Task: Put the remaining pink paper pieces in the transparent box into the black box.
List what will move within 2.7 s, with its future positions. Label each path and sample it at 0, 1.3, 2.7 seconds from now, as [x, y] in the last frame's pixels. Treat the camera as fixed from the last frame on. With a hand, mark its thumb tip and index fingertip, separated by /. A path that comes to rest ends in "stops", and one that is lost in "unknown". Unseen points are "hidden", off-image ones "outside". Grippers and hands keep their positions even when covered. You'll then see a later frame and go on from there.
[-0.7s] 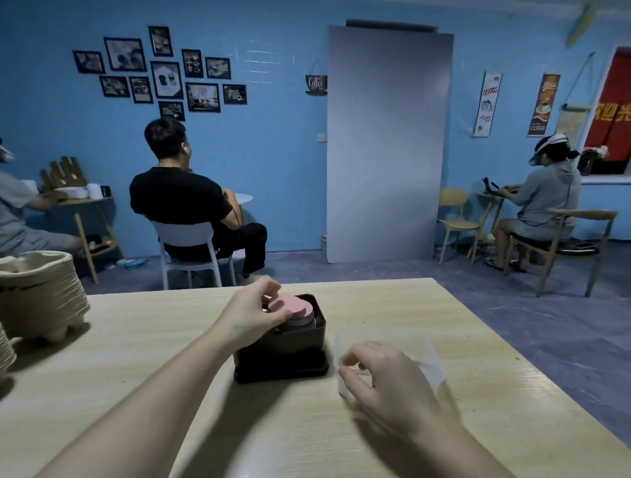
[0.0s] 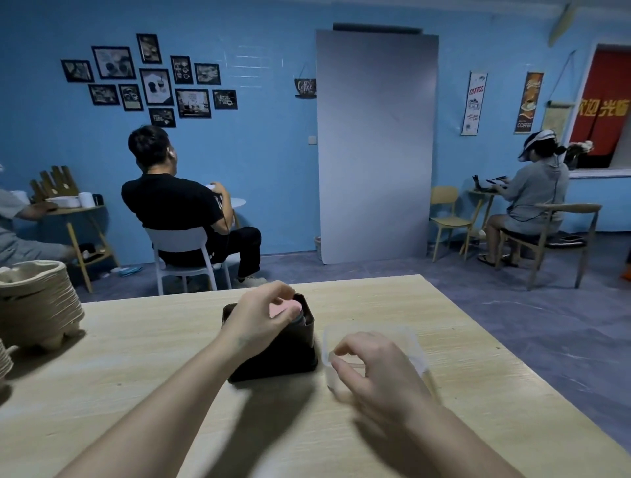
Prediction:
round pink paper piece: [284, 309] [392, 368] hidden
left hand: [296, 308]/[294, 296] [397, 363]/[397, 351] [288, 311]/[280, 283]
right hand: [333, 359]/[336, 359] [426, 365]/[420, 361] [327, 345]/[330, 344]

